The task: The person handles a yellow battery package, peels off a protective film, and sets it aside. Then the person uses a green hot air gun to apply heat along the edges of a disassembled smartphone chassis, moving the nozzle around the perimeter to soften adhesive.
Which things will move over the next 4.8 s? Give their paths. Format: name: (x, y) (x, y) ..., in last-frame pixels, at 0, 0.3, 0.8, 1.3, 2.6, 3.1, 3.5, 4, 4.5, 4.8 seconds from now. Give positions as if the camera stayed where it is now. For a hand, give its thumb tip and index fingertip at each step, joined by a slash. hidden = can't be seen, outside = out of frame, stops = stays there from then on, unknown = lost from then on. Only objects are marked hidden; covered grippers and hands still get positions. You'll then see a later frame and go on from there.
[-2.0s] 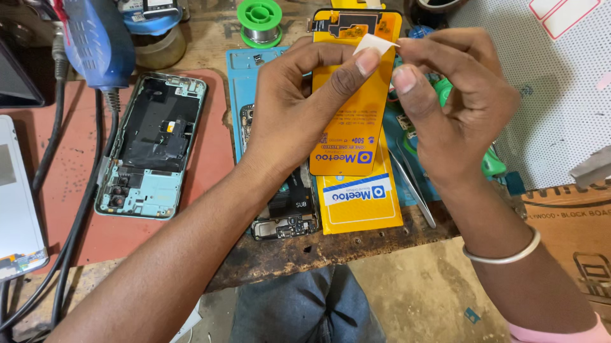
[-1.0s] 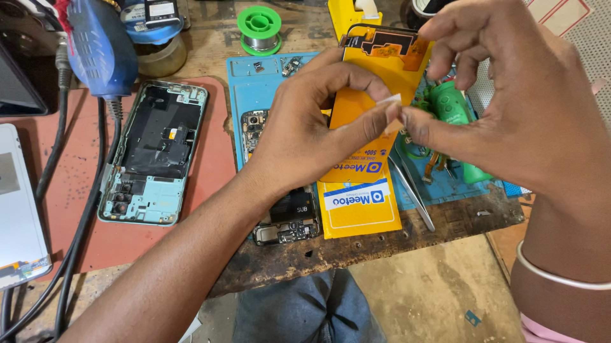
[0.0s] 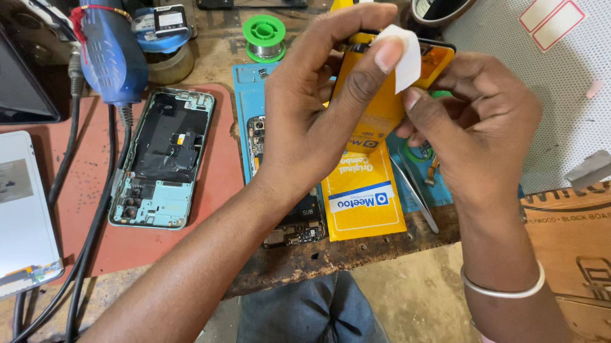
yellow-backed phone screen panel: (384, 100) (390, 97) (391, 105) (403, 107) (383, 85) (376, 77) (380, 79) stops
white tape strip: (406, 55) (408, 63) (418, 60) (438, 50) (413, 5) (407, 7) (408, 8) (414, 23) (409, 10) (411, 15)
left hand: (384, 61)/(379, 30) (388, 67)/(387, 40) (394, 71)/(393, 47) (391, 93)/(388, 60) (378, 54)/(364, 14) (360, 23)/(348, 13) (375, 38)/(360, 19) (373, 21)/(363, 18) (371, 20)/(362, 14) (373, 24)/(367, 15)
right hand: (412, 87)/(424, 69) (450, 105)/(471, 62) (443, 77)/(456, 70) (472, 71)/(480, 75) (456, 24)/(448, 20) (456, 25)/(451, 9) (460, 34)/(453, 16) (447, 39)/(441, 20) (444, 43)/(446, 26) (452, 32)/(458, 20)

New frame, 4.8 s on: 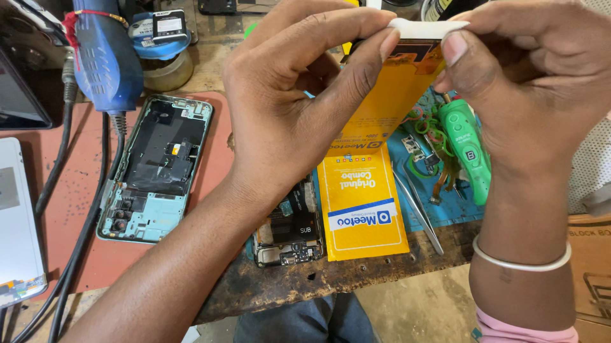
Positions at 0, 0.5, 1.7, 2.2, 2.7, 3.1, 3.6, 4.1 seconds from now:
yellow-backed phone screen panel: (391, 93) (394, 99) (402, 96) (401, 100) (402, 98) (401, 102) (400, 99) (399, 106)
white tape strip: (425, 29) (432, 28) (434, 33) (433, 40) (437, 39) (437, 48) (428, 51) (436, 52)
left hand: (385, 39)/(379, 29) (393, 41)/(384, 37) (390, 44)/(380, 38) (396, 46)/(381, 39) (396, 50)/(391, 37) (396, 55)/(387, 46) (392, 51)/(377, 44) (378, 67)/(381, 49)
right hand: (468, 47)/(475, 34) (468, 50)/(474, 42) (481, 83)/(489, 31) (468, 65)/(482, 38) (475, 55)/(485, 37) (472, 62)/(485, 38) (436, 112)/(481, 42) (439, 111)/(485, 58)

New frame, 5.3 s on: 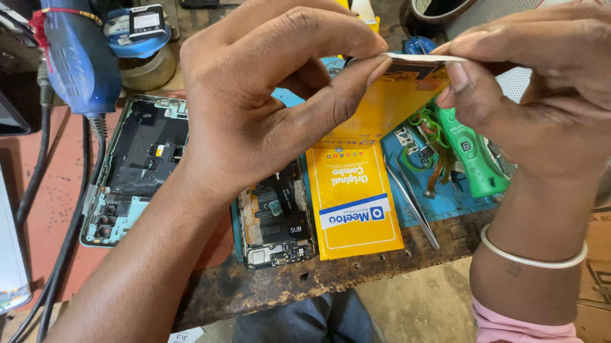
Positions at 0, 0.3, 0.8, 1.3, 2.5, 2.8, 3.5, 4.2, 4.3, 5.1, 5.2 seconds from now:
white tape strip: (422, 57) (422, 51) (421, 60) (424, 58) (419, 59) (416, 62) (411, 72) (410, 69) (409, 63) (405, 78) (405, 77)
left hand: (362, 66)/(358, 54) (362, 68)/(356, 56) (366, 67)/(358, 58) (364, 65)/(359, 55) (361, 72)/(360, 68) (360, 75)/(356, 69) (366, 99)/(373, 60) (353, 91)/(378, 52) (358, 96)/(379, 50) (365, 88)/(404, 63) (367, 88)/(402, 69)
right hand: (437, 100)/(471, 55) (440, 99)/(474, 57) (441, 96)/(472, 60) (442, 95)/(469, 64) (450, 83)/(469, 63) (450, 83)/(467, 66) (447, 87)/(463, 64) (434, 93)/(466, 43) (430, 86)/(458, 34) (434, 78)/(452, 32) (441, 81)/(453, 35)

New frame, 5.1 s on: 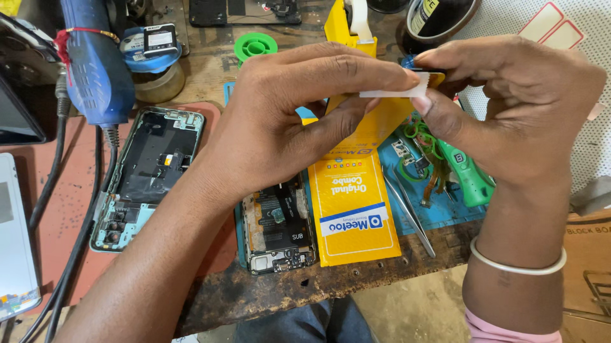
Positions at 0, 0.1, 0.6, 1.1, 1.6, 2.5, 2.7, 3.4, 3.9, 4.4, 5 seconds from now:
yellow-backed phone screen panel: (374, 122) (377, 120) (374, 121) (365, 130) (372, 121) (376, 110) (369, 112) (389, 136) (363, 54) (303, 71) (325, 76)
white tape strip: (399, 91) (398, 90) (396, 87) (371, 98) (408, 77) (400, 68) (386, 74) (449, 82) (455, 68) (348, 148) (352, 159)
left hand: (362, 100)/(396, 79) (364, 100)/(394, 84) (352, 114)/(374, 98) (344, 124)/(347, 97) (384, 90)/(377, 72) (361, 81)/(365, 60) (370, 106)/(370, 63) (401, 134)/(393, 104) (311, 44)/(301, 25) (277, 13)/(291, 18) (330, 72)/(345, 63)
right hand: (426, 91)/(442, 51) (432, 94)/(442, 54) (443, 84)/(422, 72) (399, 86)/(410, 76) (402, 97)/(413, 72) (415, 85)/(420, 76) (418, 80)/(423, 71) (426, 91)/(443, 87) (464, 31)/(463, 10) (354, 129)/(350, 86) (390, 74)/(366, 95)

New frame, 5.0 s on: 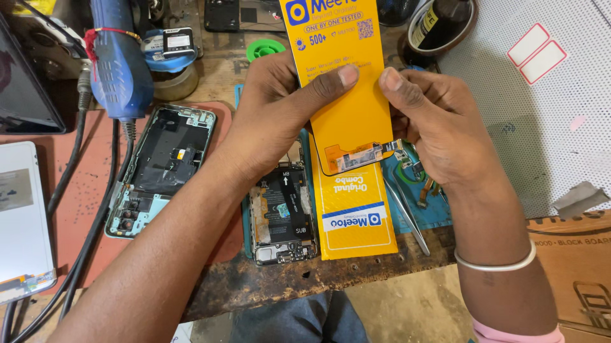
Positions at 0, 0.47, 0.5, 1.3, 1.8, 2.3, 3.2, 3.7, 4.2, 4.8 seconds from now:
yellow-backed phone screen panel: (342, 81) (406, 55) (439, 41) (349, 72) (307, 29) (276, 33) (239, 56) stops
white tape strip: (360, 159) (407, 132) (423, 119) (373, 124) (336, 65) (316, 57) (304, 61) stops
phone chassis with battery and circuit board: (282, 197) (282, 197) (282, 197) (282, 197) (282, 197) (282, 197) (282, 197) (271, 195) (285, 197) (286, 252)
left hand: (345, 78)/(357, 71) (268, 27)/(279, 24) outside/(244, 3) (244, 15)/(227, 23) (239, 59)/(228, 26) (241, 128)/(212, 82) (149, 259)/(120, 229) (153, 266)/(147, 239) (227, 259)/(198, 209) (259, 263)/(269, 241)
right hand: (398, 83)/(375, 101) (450, 66)/(437, 74) (481, 51)/(464, 66) (380, 69)/(373, 59) (330, 10)/(329, 9) (286, 22)/(291, 27) (243, 249)/(304, 168) (244, 243)/(297, 170) (253, 246)/(350, 174) (341, 211)/(351, 153)

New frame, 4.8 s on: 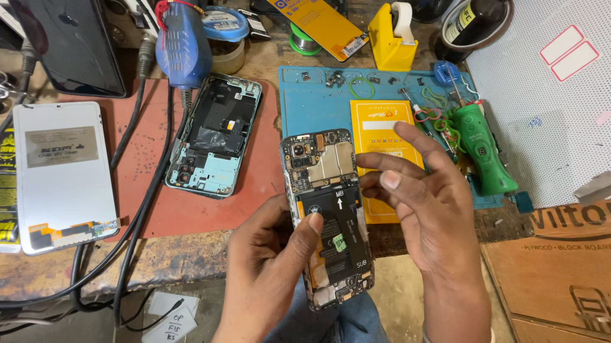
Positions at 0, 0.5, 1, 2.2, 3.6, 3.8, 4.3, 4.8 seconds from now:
phone chassis with battery and circuit board: (327, 219) (335, 223) (340, 181) (265, 178) (238, 151) (232, 161) (223, 160) (229, 161)
green electric tool with metal tip: (480, 150) (480, 150) (480, 150) (487, 140) (414, 243) (421, 257) (420, 274) (423, 271)
left hand: (316, 220)/(322, 203) (326, 225)/(331, 209) (362, 227)/(300, 144) (204, 169)/(281, 127) (192, 165)/(255, 132) (174, 181)/(248, 139) (170, 183)/(248, 140) (176, 183)/(257, 143)
right hand: (393, 180)/(401, 131) (365, 185)/(377, 131) (378, 169)/(406, 130) (478, 151)/(511, 136) (423, 259)/(419, 224) (421, 272)/(423, 232) (419, 289)/(423, 250) (423, 282)/(430, 244)

